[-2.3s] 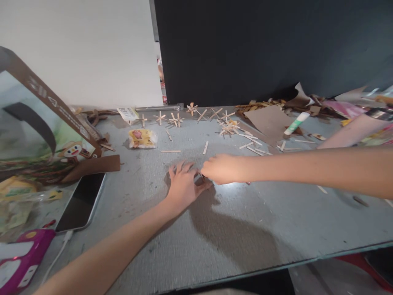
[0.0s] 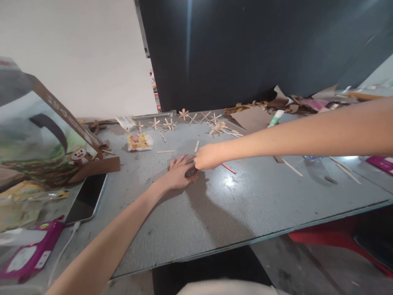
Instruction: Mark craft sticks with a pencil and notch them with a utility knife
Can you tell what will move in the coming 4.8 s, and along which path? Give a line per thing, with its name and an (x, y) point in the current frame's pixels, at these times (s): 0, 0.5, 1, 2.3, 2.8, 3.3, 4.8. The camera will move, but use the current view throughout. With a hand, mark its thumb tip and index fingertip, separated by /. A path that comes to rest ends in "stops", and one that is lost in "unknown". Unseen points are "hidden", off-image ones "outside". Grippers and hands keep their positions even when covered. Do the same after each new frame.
left hand: (196, 177)/(199, 171) (184, 173)/(195, 171) (181, 171)/(188, 176) (192, 171)/(202, 170) (190, 172)/(201, 172) (192, 171)/(204, 170) (200, 182)/(195, 189)

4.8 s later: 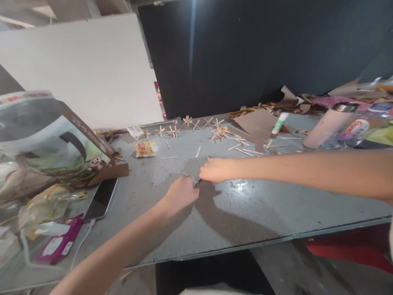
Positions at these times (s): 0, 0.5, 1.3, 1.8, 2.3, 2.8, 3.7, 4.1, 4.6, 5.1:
yellow and black utility knife: (200, 180) (207, 161) (215, 159) (213, 170) (214, 173) (215, 175) (214, 173) (210, 172) (211, 172) (216, 168)
left hand: (199, 186)/(195, 193) (192, 190)/(194, 193) (205, 155)/(204, 160) (202, 157)/(202, 160) (202, 158)/(203, 161) (201, 165)/(204, 164) (200, 158)/(203, 160) (200, 156)/(200, 164) (201, 153)/(200, 164) (200, 151)/(199, 163)
right hand: (208, 178)/(209, 180) (205, 162)/(211, 172) (203, 153)/(206, 155) (204, 160)/(207, 168) (204, 162)/(208, 169) (202, 162)/(206, 170) (202, 159)/(206, 168) (201, 158)/(206, 166) (201, 158)/(205, 166) (202, 157)/(206, 163)

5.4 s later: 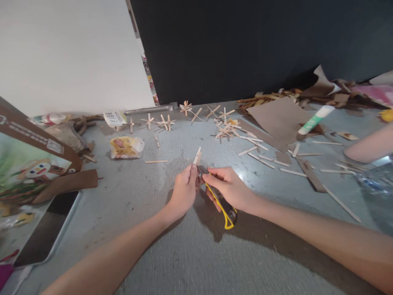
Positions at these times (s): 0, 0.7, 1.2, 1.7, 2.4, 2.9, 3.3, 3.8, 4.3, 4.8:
left hand: (200, 163)/(196, 180) (199, 163)/(195, 178) (199, 164)/(197, 178) (201, 170)/(199, 180) (199, 174)/(201, 181) (199, 168)/(198, 183) (200, 165)/(195, 181) stops

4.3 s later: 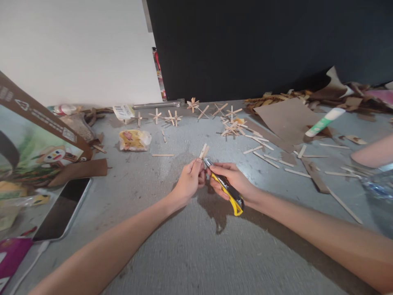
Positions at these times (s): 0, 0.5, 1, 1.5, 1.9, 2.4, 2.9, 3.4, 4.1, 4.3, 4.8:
yellow and black utility knife: (225, 188) (226, 188) (230, 164) (230, 166) (231, 167) (230, 165) (229, 166) (224, 170) (225, 170) (225, 170) (220, 189)
wooden craft stick: (204, 156) (205, 156) (209, 157) (209, 165) (209, 167) (206, 164) (205, 166) (199, 164) hidden hidden hidden
left hand: (206, 156)/(200, 172) (206, 157)/(202, 173) (209, 161)/(208, 176) (210, 166)/(210, 180) (210, 166)/(210, 181) (205, 160)/(199, 177) (204, 162)/(198, 179) (202, 160)/(195, 176) stops
right hand: (210, 167)/(210, 176) (210, 167)/(210, 176) (210, 158)/(215, 162) (210, 159)/(217, 170) (212, 159)/(220, 171) (210, 160)/(215, 170) (209, 167)/(211, 174) (209, 170)/(221, 179) (206, 172)/(219, 183) (206, 171)/(218, 180) (216, 178)/(208, 182)

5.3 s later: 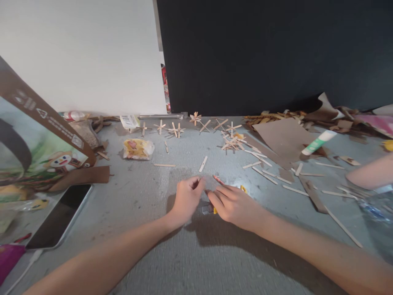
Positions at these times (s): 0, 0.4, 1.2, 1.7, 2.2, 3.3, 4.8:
yellow and black utility knife: (219, 206) (219, 208) (222, 190) (221, 187) (216, 203) (231, 181) (233, 186)
red pencil: (218, 180) (218, 180) (218, 180) (218, 180) (218, 180) (237, 207) (227, 213)
left hand: (207, 177)/(194, 192) (207, 178)/(195, 191) (206, 174)/(195, 189) (206, 173)/(198, 190) (208, 176)/(195, 190) (207, 171)/(198, 186) (207, 175)/(205, 187)
right hand: (214, 195)/(213, 201) (212, 197)/(213, 205) (210, 189)/(208, 189) (210, 188)/(215, 194) (216, 193)/(213, 201) (211, 176)/(218, 190) (213, 181)/(221, 192)

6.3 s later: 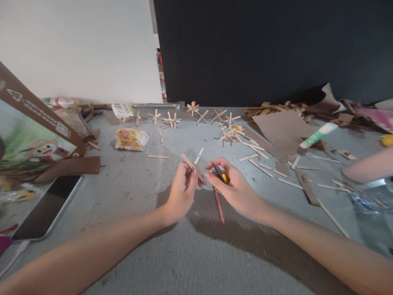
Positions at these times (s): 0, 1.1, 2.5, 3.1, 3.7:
yellow and black utility knife: (222, 176) (219, 187) (222, 190) (220, 189) (221, 180)
wooden craft stick: (192, 167) (197, 158) (201, 170) (197, 168) (197, 163)
right hand: (207, 174)/(210, 175) (206, 171)/(212, 183) (211, 171)/(211, 175) (209, 174)/(207, 175) (216, 169)/(212, 166)

